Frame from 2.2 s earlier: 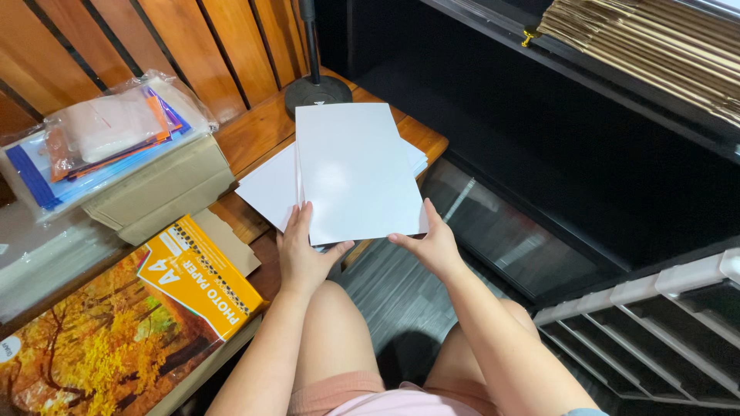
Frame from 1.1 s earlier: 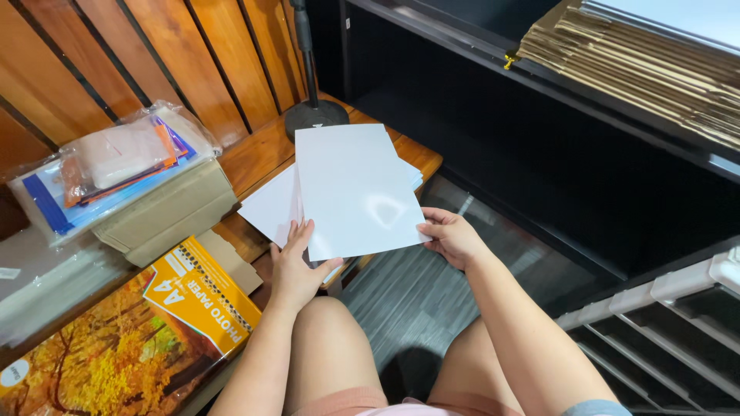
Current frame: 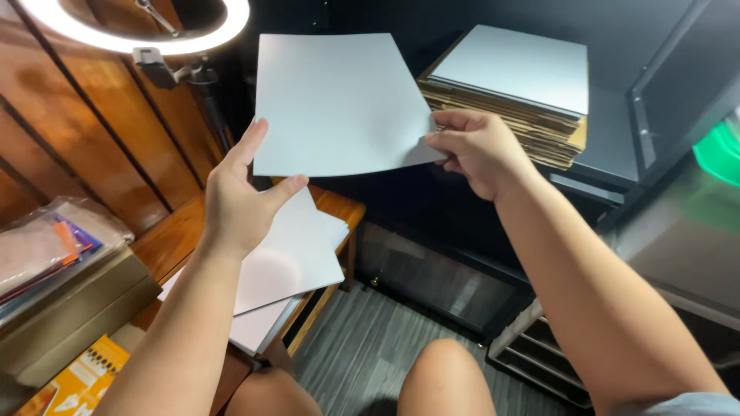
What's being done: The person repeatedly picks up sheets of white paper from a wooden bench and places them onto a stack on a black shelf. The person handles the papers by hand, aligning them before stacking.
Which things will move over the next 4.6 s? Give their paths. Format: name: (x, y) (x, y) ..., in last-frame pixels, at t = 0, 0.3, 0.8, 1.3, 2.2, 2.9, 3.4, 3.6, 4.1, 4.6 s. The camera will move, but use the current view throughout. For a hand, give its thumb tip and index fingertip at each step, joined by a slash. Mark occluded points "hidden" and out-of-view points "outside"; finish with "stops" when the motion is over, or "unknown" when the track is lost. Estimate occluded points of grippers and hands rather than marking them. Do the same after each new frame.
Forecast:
white glossy paper sheet: (338, 104) (423, 44) (523, 34) (525, 44) (522, 60) stops
left hand: (307, 181)/(262, 124) (374, 110)/(344, 57) (457, 73)/(444, 26) (458, 72)/(450, 33) (457, 82)/(442, 56) (460, 79)/(444, 56) (461, 78)/(443, 56) (462, 79)/(444, 57) (462, 81)/(447, 61) (452, 90)/(439, 69)
right hand: (430, 138)/(434, 115) (504, 96)/(508, 73) (583, 83)/(596, 67) (576, 84)/(589, 73) (573, 90)/(581, 81) (575, 92)/(587, 81) (576, 91)/(589, 83) (576, 92)/(587, 82) (576, 93)/(591, 85) (595, 113)/(592, 134)

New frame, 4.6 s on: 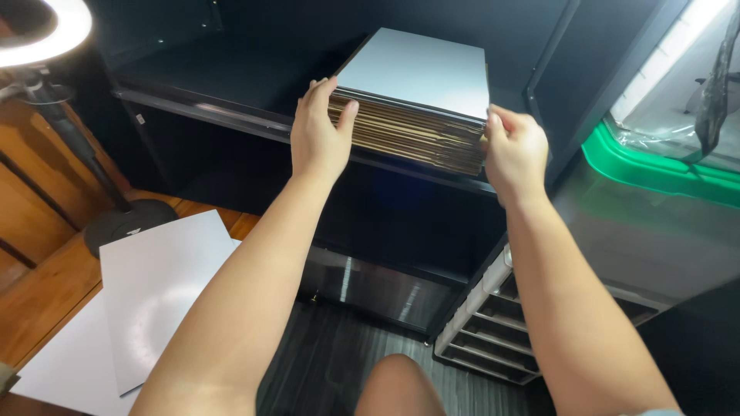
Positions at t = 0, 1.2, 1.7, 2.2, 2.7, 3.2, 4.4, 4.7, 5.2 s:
white glossy paper sheet: (165, 289) (165, 289) (165, 289) (149, 298) (151, 298) (150, 298) (153, 296) (153, 294) (153, 302)
left hand: (352, 101)/(336, 79) (168, 377)/(106, 370) (159, 376)/(106, 370) (172, 365)/(137, 345) (173, 366)/(138, 344) (172, 365)/(137, 345) (176, 364)/(124, 347) (178, 364)/(127, 348) (174, 367)/(110, 348)
right hand: (495, 121)/(494, 141) (233, 341)/(228, 309) (227, 339)/(229, 308) (237, 332)/(252, 288) (242, 328)/(261, 290) (246, 336)/(261, 292) (244, 302)/(258, 279) (242, 301)/(254, 278) (247, 313)/(258, 285)

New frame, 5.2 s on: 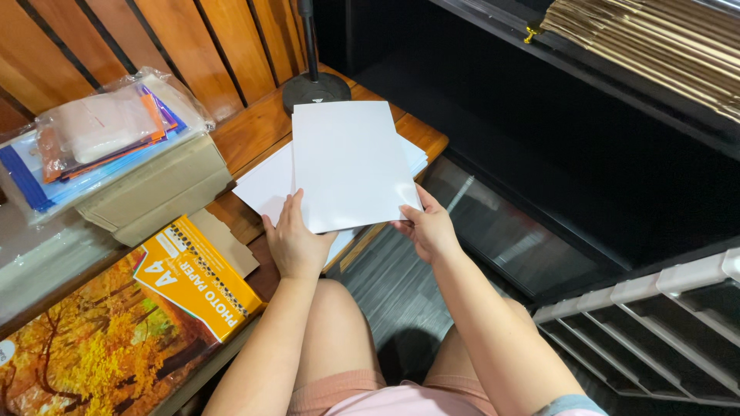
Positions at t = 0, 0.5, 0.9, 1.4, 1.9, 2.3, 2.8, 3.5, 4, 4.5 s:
white glossy paper sheet: (351, 163) (351, 163) (353, 165) (354, 162) (395, 84) outside outside outside outside outside
left hand: (338, 224)/(302, 189) (340, 235)/(305, 205) (334, 236)/(303, 205) (331, 230)/(302, 195) (351, 175)/(310, 121) (472, 60)/outside outside outside outside outside
right hand: (402, 205)/(415, 185) (414, 204)/(411, 197) (411, 208)/(411, 199) (411, 205)/(413, 192) (471, 146)/(477, 122) (671, 49)/(692, 14) outside outside outside outside

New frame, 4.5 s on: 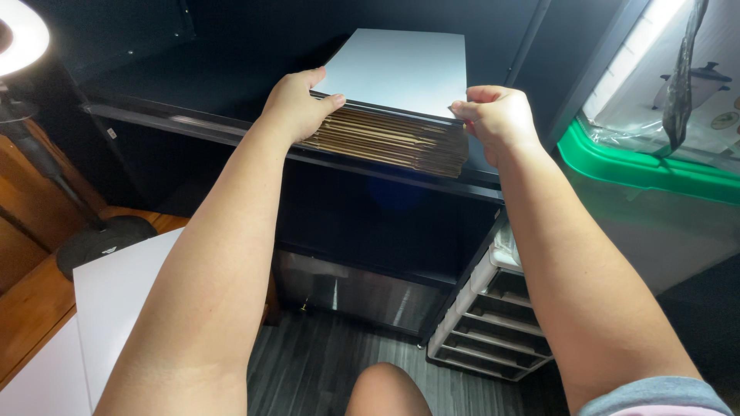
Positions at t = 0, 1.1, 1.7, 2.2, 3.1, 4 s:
white glossy paper sheet: (399, 72) (394, 87) (394, 87) hidden hidden hidden
white glossy paper sheet: (114, 300) (114, 300) (114, 300) (114, 300) (114, 300) (125, 322)
left hand: (341, 98)/(321, 68) (279, 242)/(266, 218) (147, 396)/(100, 381) (148, 398)/(81, 399) (141, 400)/(114, 385) (141, 399)/(119, 383)
right hand: (450, 105)/(466, 94) (401, 190)/(404, 182) (263, 307)/(261, 300) (197, 367)/(189, 336) (196, 371)/(193, 335) (237, 354)/(248, 312)

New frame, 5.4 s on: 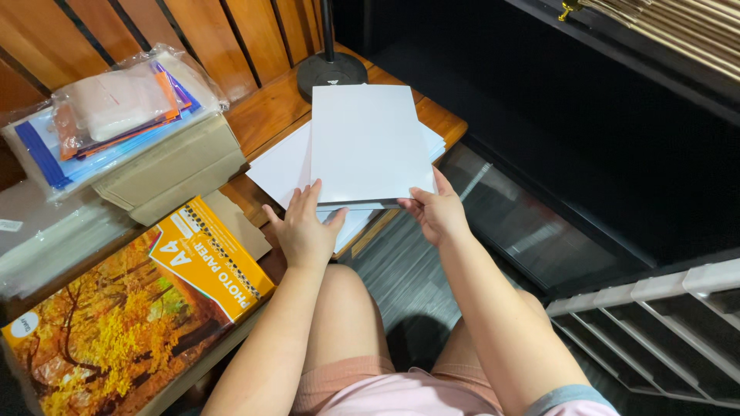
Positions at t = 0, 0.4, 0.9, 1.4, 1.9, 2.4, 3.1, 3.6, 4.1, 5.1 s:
white glossy paper sheet: (369, 141) (374, 151) (374, 152) (375, 154) (374, 155) (375, 155) (374, 152) (400, 103) outside outside
left hand: (344, 211)/(318, 184) (340, 213)/(318, 187) (343, 223)/(324, 191) (363, 229)/(324, 193) (361, 230)/(325, 193) (362, 229)/(325, 193) (353, 223)/(321, 183) (363, 190)/(325, 132) (475, 64)/outside outside
right hand: (411, 188)/(430, 168) (421, 206)/(440, 182) (441, 189)/(439, 186) (432, 198)/(433, 191) (431, 200)/(433, 193) (433, 198)/(435, 191) (431, 194)/(433, 178) (474, 155)/(481, 131) (679, 38)/(697, 1) outside

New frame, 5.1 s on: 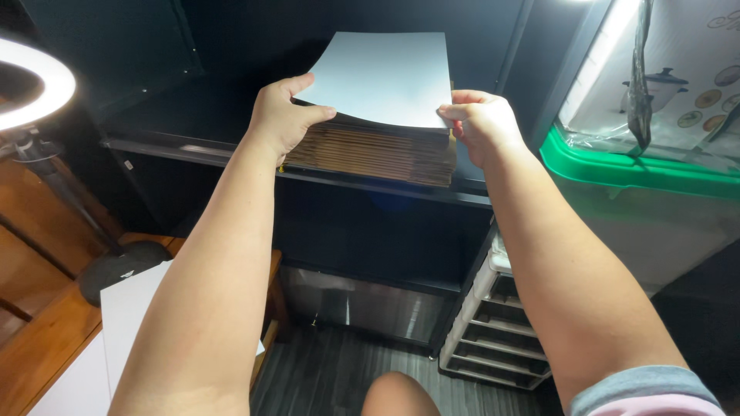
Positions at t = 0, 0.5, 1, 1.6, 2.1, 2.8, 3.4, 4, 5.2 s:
white glossy paper sheet: (382, 79) (384, 88) (386, 90) (384, 94) (385, 93) (385, 94) (386, 95) (385, 97) hidden
left hand: (333, 112)/(311, 76) (336, 116)/(315, 88) (326, 119)/(313, 95) (326, 121)/(313, 100) (324, 120)/(313, 101) (324, 121)/(313, 102) (325, 120)/(316, 103) (311, 192)/(311, 178) (179, 407)/(102, 409)
right hand: (439, 112)/(443, 98) (438, 115)/(441, 103) (438, 115)/(442, 104) (437, 117)/(448, 110) (439, 114)/(445, 107) (439, 115)/(451, 107) (440, 114)/(452, 105) (422, 165)/(425, 151) (210, 388)/(208, 352)

